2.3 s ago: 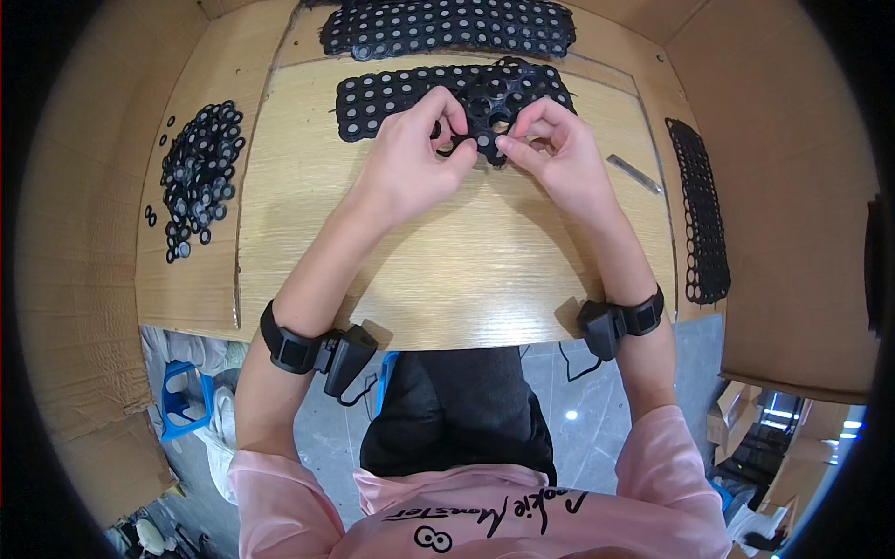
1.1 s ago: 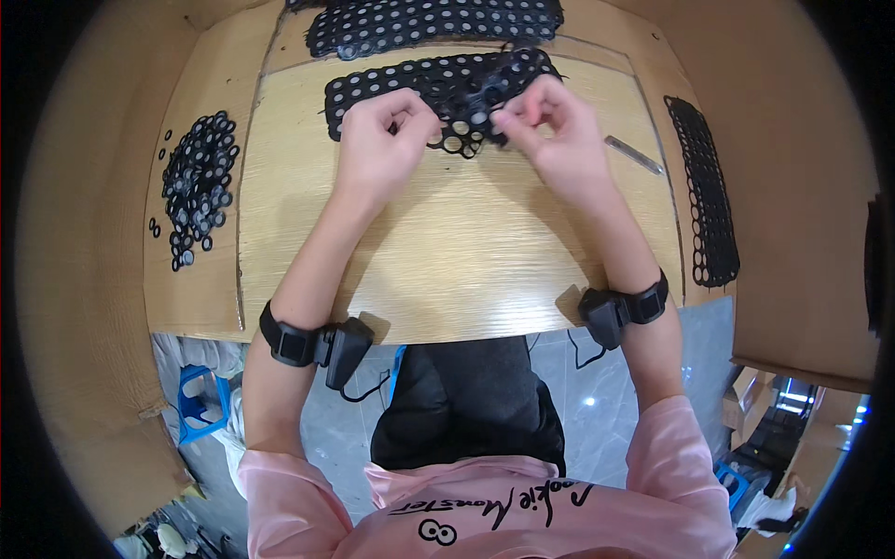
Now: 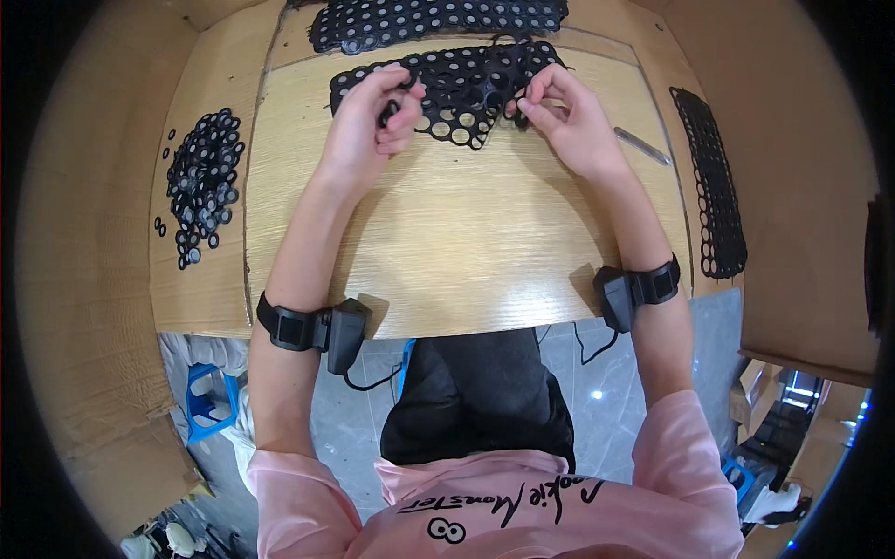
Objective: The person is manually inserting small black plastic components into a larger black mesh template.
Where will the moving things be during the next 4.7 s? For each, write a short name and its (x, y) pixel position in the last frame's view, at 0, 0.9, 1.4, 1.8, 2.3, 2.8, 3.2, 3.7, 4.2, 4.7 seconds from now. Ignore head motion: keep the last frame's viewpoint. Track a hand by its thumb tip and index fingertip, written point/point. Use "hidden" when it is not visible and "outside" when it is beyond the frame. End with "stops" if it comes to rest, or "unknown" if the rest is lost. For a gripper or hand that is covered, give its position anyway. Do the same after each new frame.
black perforated rubber sheet: (482, 101) (470, 81) (486, 91) (487, 97) (483, 89) (490, 87) (489, 93) (477, 113) (497, 100) (497, 98)
handful of small black rings: (392, 106) (429, 129) (429, 127) (414, 118) (416, 127) (418, 136) (430, 149) (433, 156) hidden hidden
left hand: (395, 69)/(411, 93) (469, 122)/(457, 136) (478, 114)/(471, 131) (463, 102)/(465, 111) (461, 96)/(463, 106) (464, 122)/(450, 141) (473, 144)/(468, 151) (450, 144)/(438, 165) (395, 117)/(401, 124) (172, 119)/(176, 127)
right hand: (521, 104)/(534, 102) (502, 118)/(478, 86) (509, 106)/(499, 95) (521, 103)/(506, 91) (494, 103)/(484, 115) (505, 103)/(510, 87) (490, 128)/(486, 108) (471, 151)/(479, 134) (508, 108)/(494, 79) (528, 85)/(519, 77)

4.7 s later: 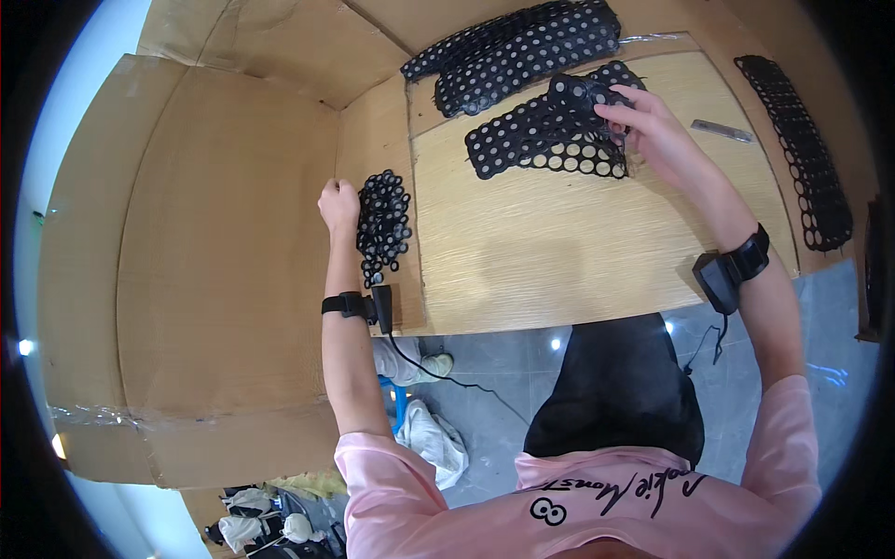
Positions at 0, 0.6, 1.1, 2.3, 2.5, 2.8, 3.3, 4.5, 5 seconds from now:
black perforated rubber sheet: (582, 129) (711, 40) (678, 196) (654, 215) (650, 217) (650, 224) (651, 227) (673, 205) (650, 222)
flat metal blade: (722, 130) (722, 130) hidden (596, 160) (606, 168) (611, 193) (599, 190) (573, 180) (613, 198)
left hand: (340, 181)/(345, 186) (364, 180)/(359, 177) (575, 167)/(585, 158) (566, 182)/(557, 181) (566, 181)/(557, 178) (554, 179)/(545, 173) (553, 179)/(545, 177) (560, 183)/(549, 177) (544, 188)/(537, 190)

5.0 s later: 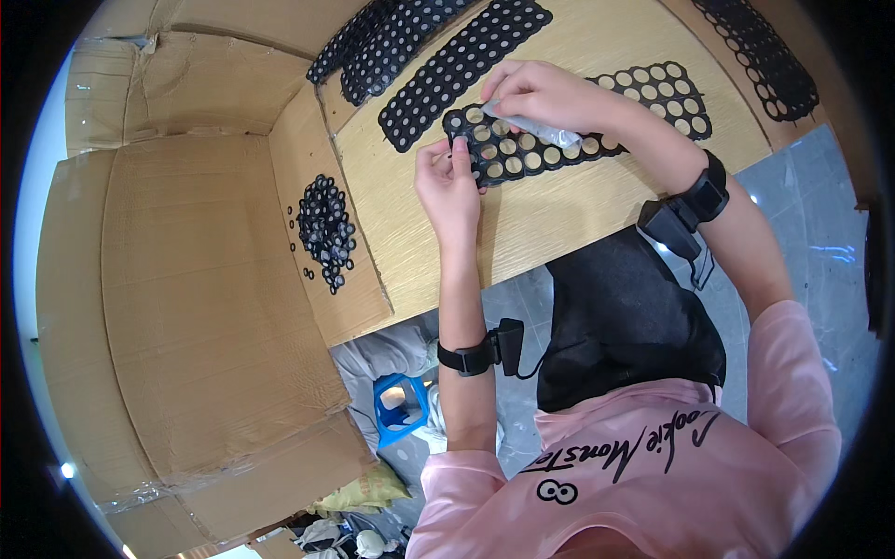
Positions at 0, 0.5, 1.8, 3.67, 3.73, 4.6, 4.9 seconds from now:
black perforated rubber sheet: (587, 140) (590, 102) (579, 99) (559, 94) (559, 94) (558, 98) (566, 93)
flat metal blade: (533, 126) (521, 150) (531, 160) (519, 169) (519, 169) (530, 171) (534, 171)
left hand: (464, 141)/(459, 146) (460, 141)/(451, 148) (453, 148)/(447, 147) (453, 158)/(448, 169) (453, 159)/(448, 169) (460, 161)/(450, 168) (459, 159)/(453, 157)
right hand: (495, 107)/(509, 121) (487, 136)/(500, 145) (482, 144)/(503, 149) (481, 154)/(495, 160) (481, 154)/(495, 160) (474, 153)/(489, 154) (472, 144)/(496, 147)

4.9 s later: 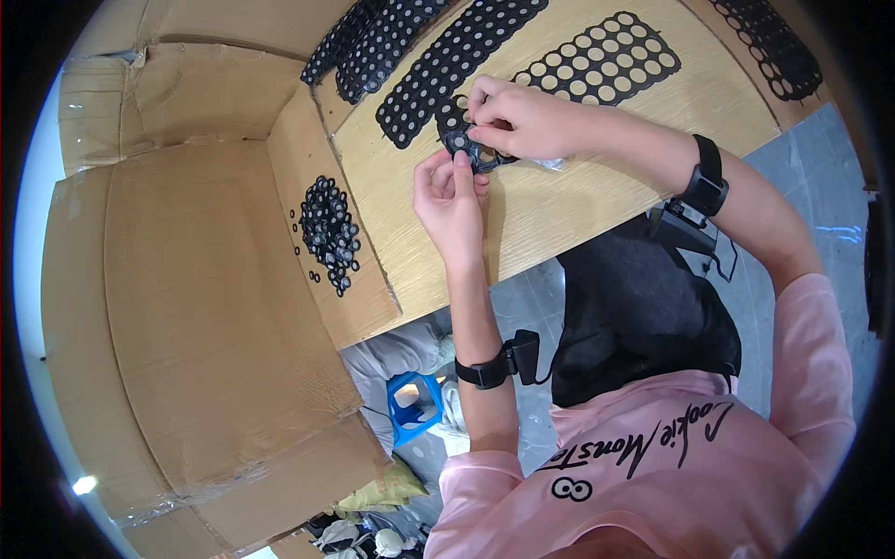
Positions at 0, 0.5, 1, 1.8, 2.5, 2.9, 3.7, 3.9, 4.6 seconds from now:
black perforated rubber sheet: (566, 78) (564, 72) (558, 81) (557, 76) (547, 108) (555, 124) (573, 149) (570, 148) (554, 144)
flat metal blade: (538, 161) (523, 152) (522, 164) (529, 162) (522, 89) (517, 53) stops
left hand: (460, 152)/(454, 151) (452, 151)/(453, 159) (453, 152)/(451, 157) (455, 153)/(454, 158) (459, 159)/(463, 163) (441, 162)/(437, 162) (462, 164)/(472, 165) (454, 169)/(468, 175) (425, 186)/(435, 187)
right hand: (472, 136)/(498, 138) (482, 139)/(497, 147) (483, 156)/(510, 161) (483, 150)/(506, 148) (462, 64)/(462, 55) (470, 135)/(466, 127) (477, 160)/(472, 158) (475, 166)/(469, 162) (460, 150)/(470, 159)

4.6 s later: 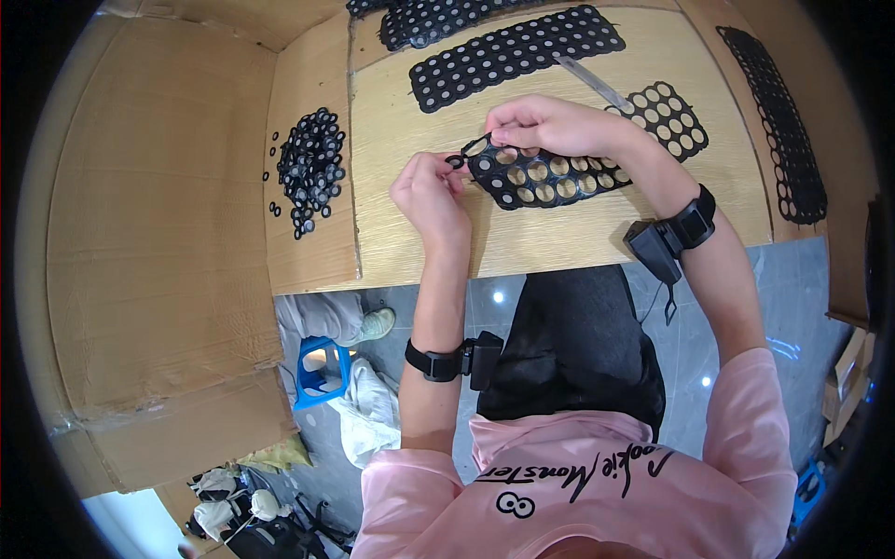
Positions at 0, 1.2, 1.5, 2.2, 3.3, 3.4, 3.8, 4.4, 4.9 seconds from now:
black perforated rubber sheet: (580, 170) (592, 162) (596, 169) (589, 170) (586, 151) stops
handful of small black rings: (456, 161) (487, 143) (486, 144) (474, 168) hidden hidden (482, 174) (472, 172) (474, 175)
left hand: (440, 158)/(450, 162) (491, 145)/(491, 142) (490, 144)/(496, 145) (460, 159)/(465, 168) (473, 141)/(476, 164) (486, 140)/(486, 162) (504, 145)/(487, 138) (504, 143)/(490, 140) (503, 145)/(483, 146)
right hand: (492, 138)/(495, 151) (500, 132)/(506, 142) (501, 144)/(504, 147) (500, 150)/(500, 154) (509, 105)/(498, 108) (507, 105)/(496, 107) (501, 116)/(483, 106) (515, 142)/(490, 106) (515, 137)/(497, 119)

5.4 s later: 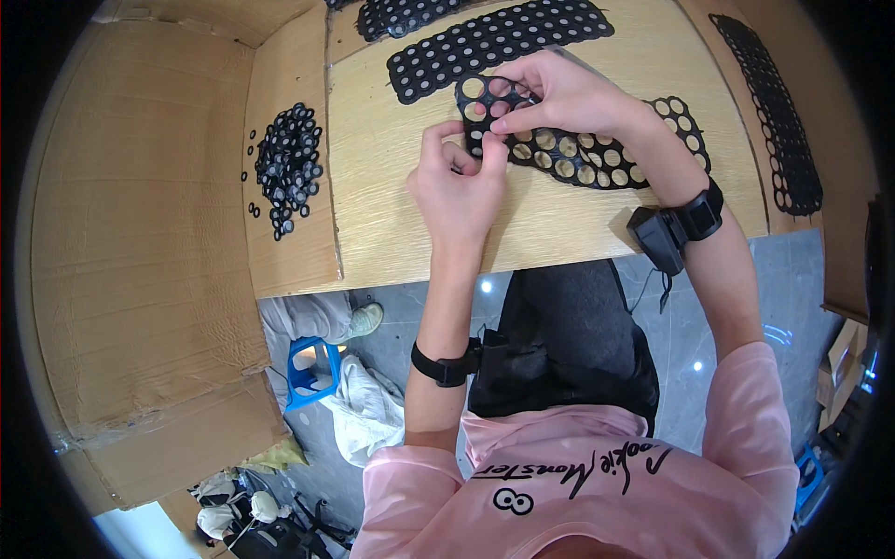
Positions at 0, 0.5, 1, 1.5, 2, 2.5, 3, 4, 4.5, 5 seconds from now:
black perforated rubber sheet: (579, 148) (582, 149) (580, 161) (578, 161) (573, 164) (579, 145) (583, 151) (587, 167) (580, 158) (583, 148)
handful of small black rings: (456, 168) (456, 170) (457, 170) (462, 152) (442, 157) (431, 163) (444, 166) (469, 171) (444, 171) hidden
left hand: (486, 136)/(465, 136) (487, 136)/(463, 132) (480, 150)/(481, 149) (454, 146)/(458, 161) (426, 158)/(428, 167) (420, 151)/(420, 152) (452, 142)/(455, 131) (492, 155)/(494, 165) (467, 152)/(475, 175) (307, 139)/(322, 139)
right hand: (499, 130)/(482, 112) (498, 128)/(485, 110) (499, 153)/(492, 136) (499, 147)/(482, 125) (490, 139)/(463, 132) (494, 93)/(483, 84) (497, 123)/(487, 100) (507, 158)/(492, 138) (516, 149)/(496, 124) (508, 132)/(489, 106)

